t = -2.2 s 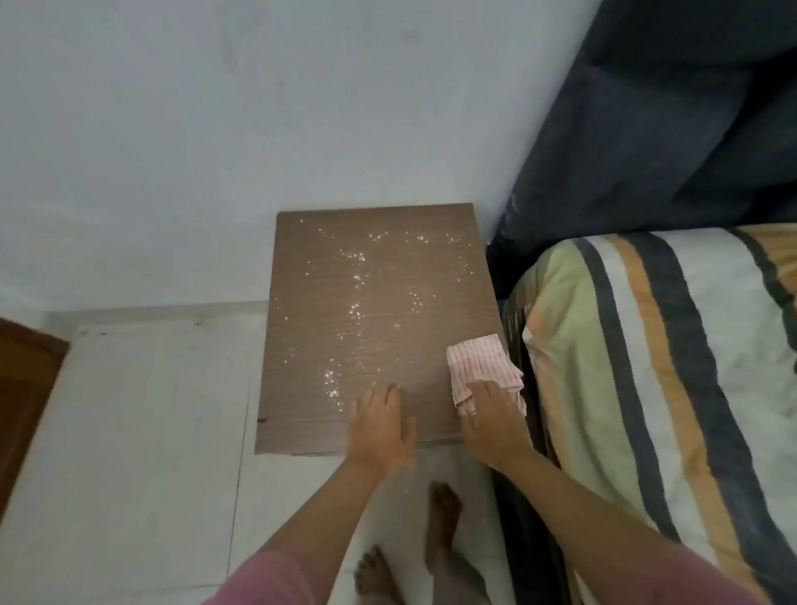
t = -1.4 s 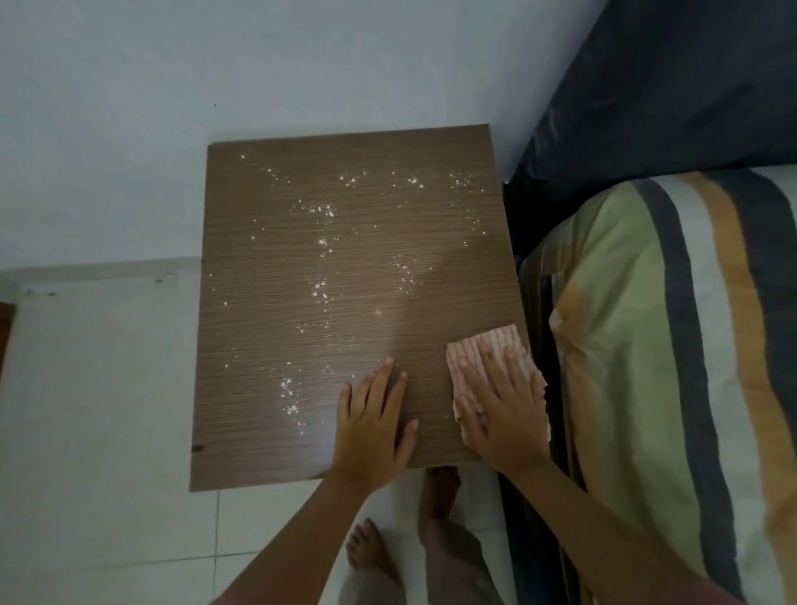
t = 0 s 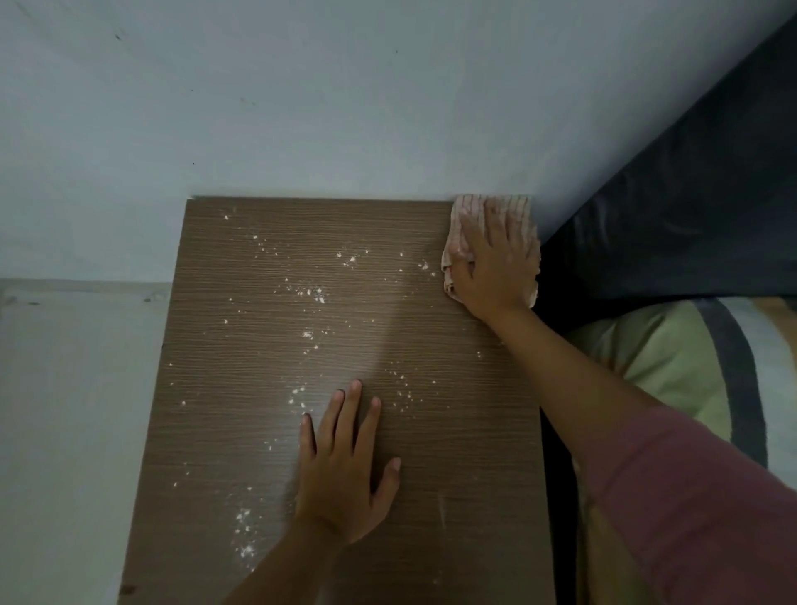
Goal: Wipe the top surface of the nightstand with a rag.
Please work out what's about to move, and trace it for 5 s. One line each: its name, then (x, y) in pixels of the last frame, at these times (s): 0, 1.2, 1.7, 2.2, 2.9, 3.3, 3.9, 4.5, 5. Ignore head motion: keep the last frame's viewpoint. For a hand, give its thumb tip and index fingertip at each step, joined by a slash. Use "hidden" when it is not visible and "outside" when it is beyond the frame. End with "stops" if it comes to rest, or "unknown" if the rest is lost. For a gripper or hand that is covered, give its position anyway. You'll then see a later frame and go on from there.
pink and white striped rag: (491, 246) (500, 527) (500, 586) outside outside (488, 528) (470, 322) (434, 253) (417, 299)
left hand: (396, 458)/(374, 402) (390, 564)/(369, 495) (394, 575)/(372, 501) (394, 577)/(371, 499) (385, 573)/(363, 496) (372, 469)/(344, 401) (372, 425)/(344, 358) stops
right hand: (460, 249)/(466, 213) (455, 520)/(465, 465) (455, 570)/(461, 516) outside/(457, 566) outside (453, 492)/(484, 448) (438, 306)/(466, 268) (398, 253)/(397, 216) (389, 318)/(377, 281)

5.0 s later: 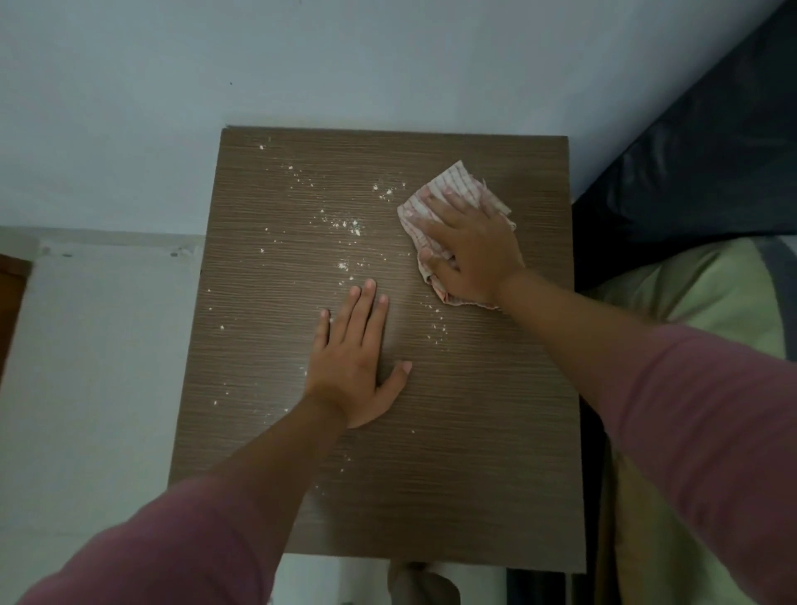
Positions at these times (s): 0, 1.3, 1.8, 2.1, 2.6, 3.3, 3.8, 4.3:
pink and white striped rag: (456, 231) (448, 464) (440, 509) (430, 541) outside (426, 465) (434, 322) (437, 231)
left hand: (407, 358)/(379, 293) (342, 495)/(323, 430) (343, 496)/(323, 431) (342, 491)/(323, 429) (316, 496)/(303, 429) (280, 389)/(256, 328) (299, 338)/(271, 272) (299, 342)/(273, 278)
right hand: (425, 252)/(413, 216) (409, 474)/(403, 429) (403, 521)/(394, 469) (396, 550)/(386, 509) outside/(371, 572) (394, 440)/(434, 404) (400, 300)/(434, 261) (399, 217)/(428, 178)

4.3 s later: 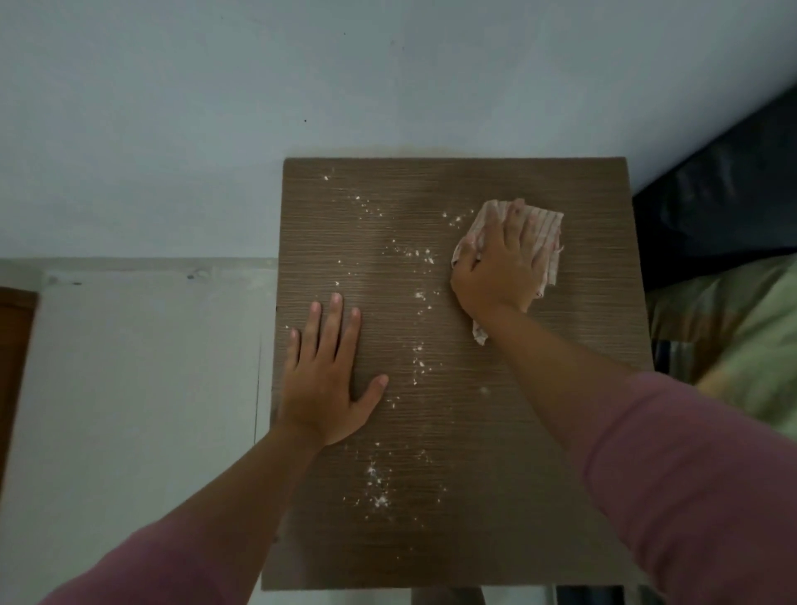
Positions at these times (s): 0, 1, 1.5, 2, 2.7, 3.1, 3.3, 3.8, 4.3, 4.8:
pink and white striped rag: (508, 256) (442, 225) (431, 310) (432, 419) (436, 505) (428, 559) (419, 586) (392, 568) (418, 500) (442, 355)
left hand: (384, 375)/(351, 311) (386, 375)/(356, 314) (378, 388)/(352, 334) (357, 517)/(345, 455) (357, 519)/(344, 456) (357, 519)/(344, 455) (357, 514)/(343, 455) (318, 504)/(314, 449) (324, 435)/(312, 378) (348, 353)/(327, 298)
right hand: (470, 243)/(497, 203) (408, 244)/(397, 213) (399, 335)/(385, 300) (397, 441)/(384, 399) (399, 532)/(386, 484) (395, 573)/(380, 540) (396, 597)/(384, 566) (389, 547)/(406, 505) (392, 467)/(432, 433) (414, 328)/(452, 294)

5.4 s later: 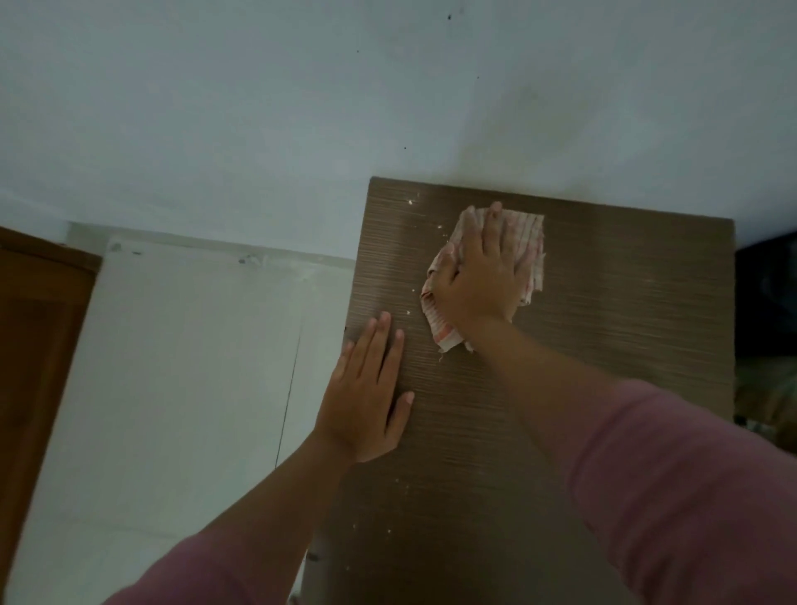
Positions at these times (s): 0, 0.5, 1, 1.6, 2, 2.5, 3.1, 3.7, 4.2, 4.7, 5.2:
pink and white striped rag: (483, 271) (452, 248) (418, 237) (401, 300) (394, 373) (393, 448) (396, 530) (392, 582) outside (420, 572) (375, 511)
left hand: (409, 389)/(395, 331) (409, 389)/(390, 331) (411, 390)/(390, 331) (377, 442)/(361, 387) (356, 528)/(339, 463) (330, 562)/(320, 492) (323, 570)/(318, 495) (322, 569)/(317, 498) (318, 591)/(315, 505) outside/(313, 531) outside/(314, 531)
right hand: (451, 253)/(474, 211) (415, 242)/(413, 198) (384, 234)/(369, 202) (371, 317)/(349, 285) (360, 390)/(342, 350) (360, 463)/(342, 418) (362, 543)/(344, 493) outside/(340, 571) outside (408, 547)/(431, 502) (348, 485)/(363, 437)

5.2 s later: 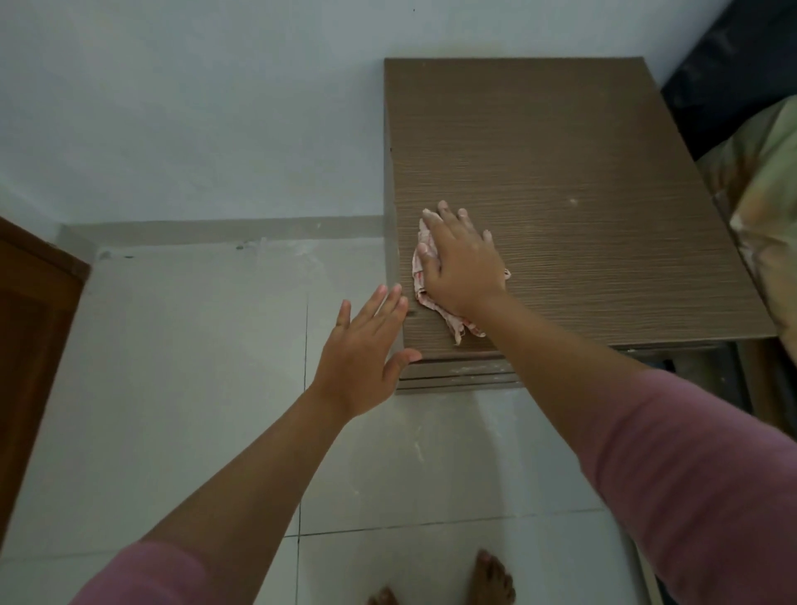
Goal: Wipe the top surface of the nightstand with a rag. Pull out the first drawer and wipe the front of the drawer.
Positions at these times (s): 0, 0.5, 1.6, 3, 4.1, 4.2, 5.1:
pink and white striped rag: (451, 278) (445, 309) (463, 373) (509, 370) (461, 414) (474, 415) (584, 404)
brown wooden drawer: (548, 362) (548, 362) (548, 362) (558, 364) (561, 388) (564, 392) (564, 395)
left hand: (419, 343)/(401, 302) (415, 349)/(403, 325) (403, 345)/(398, 318) (409, 367)/(413, 357) (409, 394)/(411, 393) (411, 397)/(413, 397) (414, 405)/(416, 403)
right hand: (426, 244)/(428, 210) (417, 294)/(400, 263) (453, 363)/(431, 337) (502, 359)/(490, 334) (472, 409)/(474, 375) (485, 407)/(489, 377) (607, 391)/(609, 377)

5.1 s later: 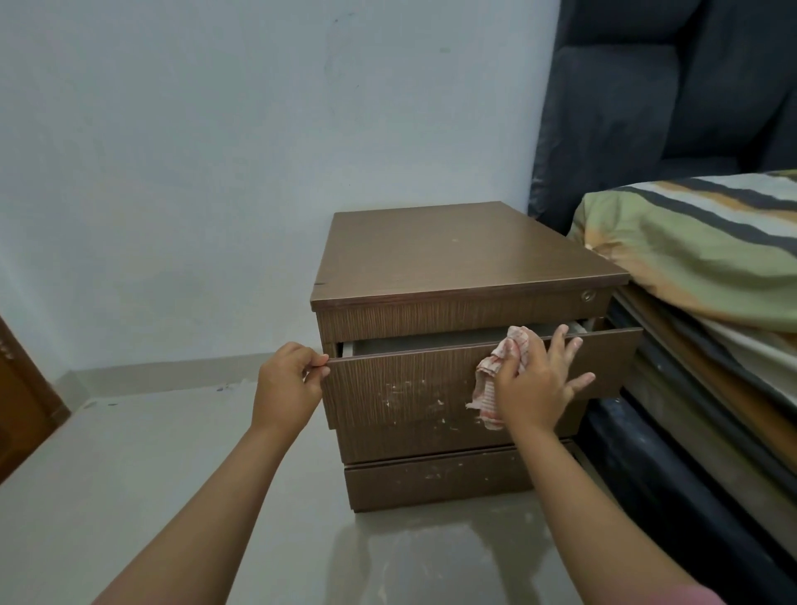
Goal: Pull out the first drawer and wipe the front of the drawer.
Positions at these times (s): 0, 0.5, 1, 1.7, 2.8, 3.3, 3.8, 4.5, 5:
pink and white striped rag: (504, 375) (552, 369) (593, 363) (591, 358) (556, 381) (492, 384) (556, 353) (471, 371) (393, 377)
brown wooden drawer: (486, 375) (485, 379) (488, 378) (487, 383) (474, 384) (476, 384) (475, 383) (470, 384) (467, 384)
right hand: (514, 348)/(514, 339) (567, 341)/(568, 339) (610, 337)/(613, 332) (606, 347)/(656, 356) (564, 360)/(608, 369) (497, 367)/(538, 364) (560, 335)/(582, 319) (467, 359)/(484, 336) (381, 377)/(398, 352)

